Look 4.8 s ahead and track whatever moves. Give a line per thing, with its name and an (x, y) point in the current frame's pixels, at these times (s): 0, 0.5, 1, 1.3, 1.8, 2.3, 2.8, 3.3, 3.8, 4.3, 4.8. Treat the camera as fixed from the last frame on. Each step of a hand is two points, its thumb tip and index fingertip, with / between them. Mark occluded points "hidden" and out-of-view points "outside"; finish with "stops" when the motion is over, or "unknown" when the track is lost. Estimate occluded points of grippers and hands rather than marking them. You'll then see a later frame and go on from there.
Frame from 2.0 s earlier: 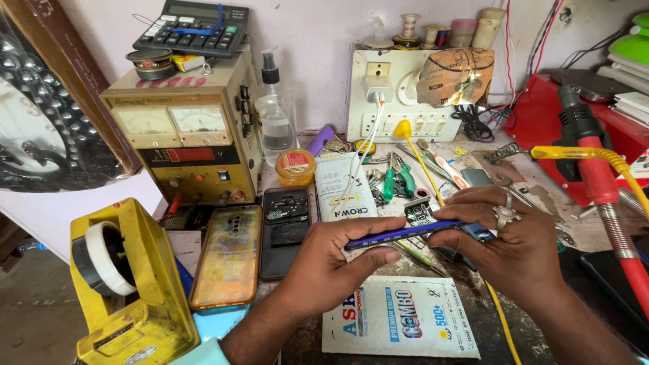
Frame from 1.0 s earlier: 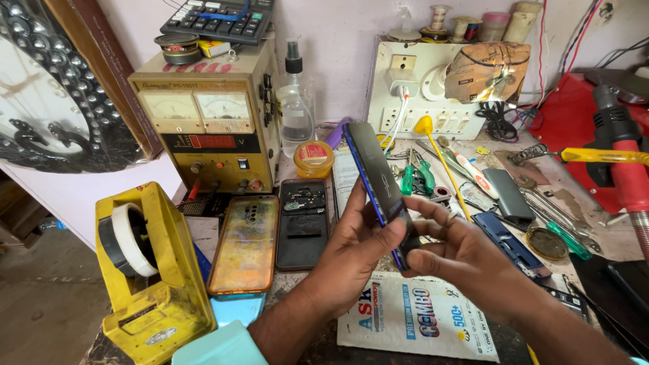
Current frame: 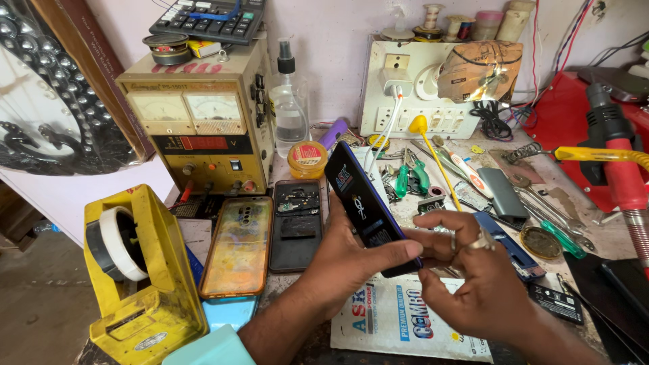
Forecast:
black phone body with printed screen film: (371, 209) (369, 202) (370, 201) (375, 205) (375, 206) (382, 207) (386, 210) (365, 186) (386, 216) stops
blue phone back cover: (384, 206) (386, 200) (387, 199) (392, 202) (392, 204) (403, 203) (411, 210) (384, 184) (406, 216) stops
left hand: (411, 247)/(357, 176) (417, 262)/(327, 195) (408, 266)/(329, 190) (409, 270)/(331, 192) (410, 277)/(332, 191) (416, 288)/(335, 184) (424, 291)/(335, 182) (398, 268)/(322, 162) (411, 299)/(342, 181) (415, 305)/(344, 186) (412, 299)/(340, 186)
right hand: (425, 276)/(425, 222) (426, 272)/(431, 217) (419, 280)/(428, 219) (426, 280)/(435, 217) (425, 277)/(428, 213) (426, 272)/(425, 205) (422, 261)/(422, 195) (383, 229)/(388, 104) (409, 211)/(400, 144) (415, 206)/(406, 148) (412, 211)/(404, 140)

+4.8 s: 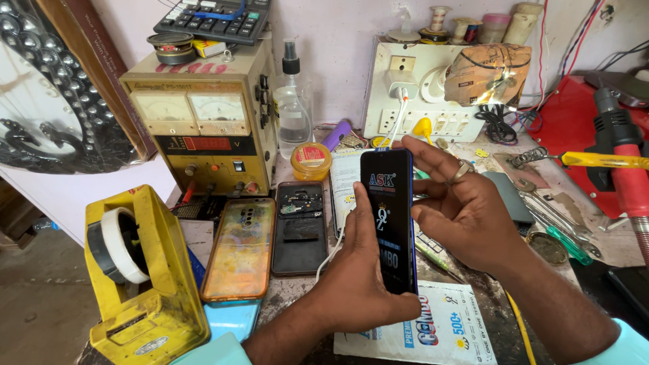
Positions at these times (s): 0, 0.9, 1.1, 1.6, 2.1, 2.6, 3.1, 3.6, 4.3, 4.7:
black phone body with printed screen film: (389, 221) (378, 202) (368, 196) (370, 190) (371, 185) (371, 210) (380, 221) (381, 219) (382, 218) (386, 216)
blue phone back cover: (412, 221) (390, 204) (372, 194) (397, 193) (362, 184) (367, 210) (366, 229) (362, 232) (361, 228) (367, 233)
left hand: (415, 304)/(343, 188) (409, 283)/(349, 188) (382, 263)/(379, 177) (385, 226)/(371, 176) (379, 218)/(360, 179) (363, 216)/(314, 134) (347, 203)/(342, 147) (332, 189)/(340, 156) (329, 189)/(338, 156) (332, 186)/(343, 162)
right hand: (416, 215)/(408, 143) (410, 216)/(392, 156) (407, 208)/(388, 169) (422, 179)/(418, 158) (394, 232)/(380, 193) (388, 287)/(383, 208) (399, 301)/(401, 218) (392, 294)/(406, 206) (390, 294)/(406, 208) (390, 290)/(410, 201)

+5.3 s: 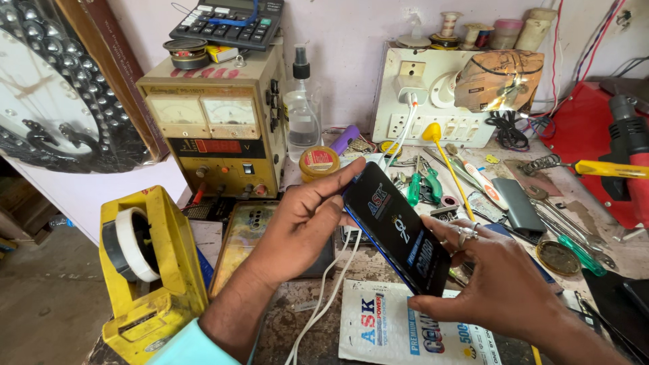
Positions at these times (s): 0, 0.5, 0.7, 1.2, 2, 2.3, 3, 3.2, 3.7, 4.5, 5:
blue phone back cover: (377, 245) (375, 241) (374, 241) (380, 240) (382, 248) (381, 249) (380, 261) (381, 261) (383, 262) (378, 253) (369, 236)
left hand: (345, 201)/(365, 160) (341, 205)/(356, 155) (337, 206)/(355, 157) (340, 208)/(343, 148) (343, 211)/(364, 159) (344, 208)/(364, 167) (338, 226)/(368, 172) (338, 228)/(369, 173) (340, 230)/(371, 176) (342, 215)/(362, 163) (359, 204)/(340, 150)
right hand: (414, 305)/(424, 215) (406, 301)/(423, 211) (404, 299)/(422, 207) (414, 297)/(435, 231) (416, 306)/(424, 214) (422, 309)/(424, 217) (426, 311)/(424, 216) (425, 310)/(425, 218) (429, 306)/(429, 226) (426, 301)/(422, 209) (439, 269)/(404, 234)

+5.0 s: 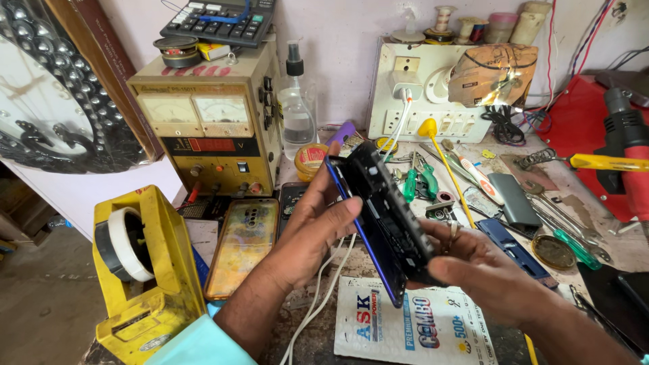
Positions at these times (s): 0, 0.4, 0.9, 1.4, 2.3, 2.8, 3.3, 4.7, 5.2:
black phone body with printed screen film: (393, 213) (416, 194) (465, 214) (514, 229) (492, 238) stops
blue phone back cover: (365, 233) (354, 215) (315, 205) (314, 206) (326, 212) (382, 259) (388, 258) stops
left hand: (354, 201)/(336, 147) (335, 182)/(329, 147) (291, 161)/(319, 151) (291, 167)/(304, 124) (311, 166)/(319, 126) (385, 235)/(380, 160) (389, 229)/(379, 165) (395, 235)/(384, 167) (378, 219)/(377, 172)
right hand: (435, 265)/(401, 230) (473, 230)/(423, 215) (491, 270)/(506, 235) (522, 279)/(554, 249) (382, 294)/(384, 281) (419, 226)/(411, 220) (407, 240)/(398, 233) (414, 234)/(409, 225) (415, 234)/(408, 227)

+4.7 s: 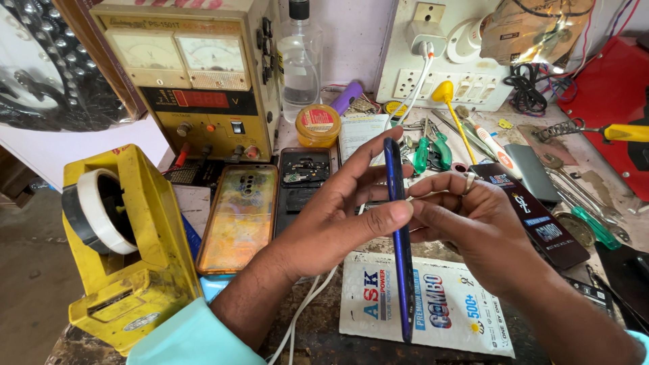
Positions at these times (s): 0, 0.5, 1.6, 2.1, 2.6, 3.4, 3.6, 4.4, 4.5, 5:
black phone body with printed screen film: (529, 214) (529, 214) (529, 214) (525, 210) (513, 185) (363, 206) (368, 207) (361, 181) (355, 177) hidden
blue phone back cover: (400, 239) (398, 236) (424, 297) stops
black and green glue tube: (470, 216) (470, 216) (470, 216) (470, 216) (470, 216) (470, 216) (456, 211) (456, 160) (445, 165) hidden
left hand: (408, 210)/(395, 134) (388, 191)/(385, 140) (329, 131)/(341, 132) (345, 144)/(357, 143) (364, 158)/(374, 155) (394, 197)/(378, 172) (401, 193)/(384, 186) (349, 196)/(390, 151) (343, 188)/(382, 149) (426, 308)/(443, 210)
right hand: (420, 208)/(414, 198) (421, 207)/(413, 200) (470, 234)/(484, 226) (503, 248)/(531, 205) (535, 222)/(551, 214) (467, 209)/(482, 191) (464, 235)/(474, 204) (444, 202)/(430, 159) (451, 193)/(427, 165) (467, 184)/(450, 170)

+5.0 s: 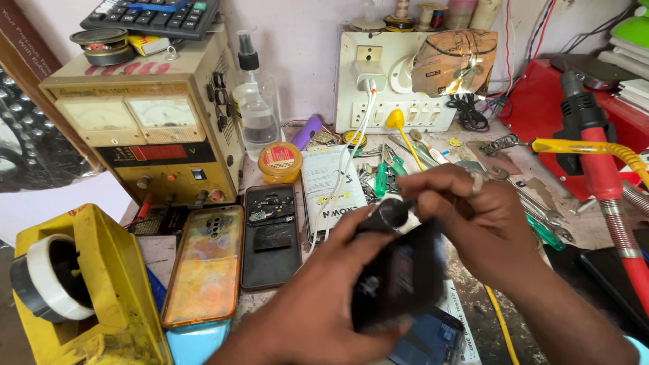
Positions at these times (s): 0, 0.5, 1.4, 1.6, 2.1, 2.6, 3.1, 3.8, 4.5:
black phone body with printed screen film: (398, 276) (372, 256) (377, 253) (376, 253) (371, 252) (384, 244) (307, 241) (333, 235) (335, 244)
black and green glue tube: (385, 218) (336, 205) (333, 208) (334, 210) (332, 206) (346, 202) (373, 215) (456, 184) (451, 215)
left hand: (398, 332)/(401, 233) (356, 301)/(354, 228) (358, 294)/(351, 233) (356, 278)/(347, 236) (353, 290)/(345, 235) (382, 280)/(356, 189) (307, 230)/(352, 173) (349, 221)/(343, 198) (310, 199)/(346, 205)
right hand: (424, 204)/(409, 191) (415, 217)/(413, 209) (397, 230)/(395, 182) (403, 213)/(396, 195) (397, 222)/(395, 189) (455, 179)/(458, 157) (433, 216)/(380, 196) (464, 183)/(455, 165) (463, 180)/(448, 138)

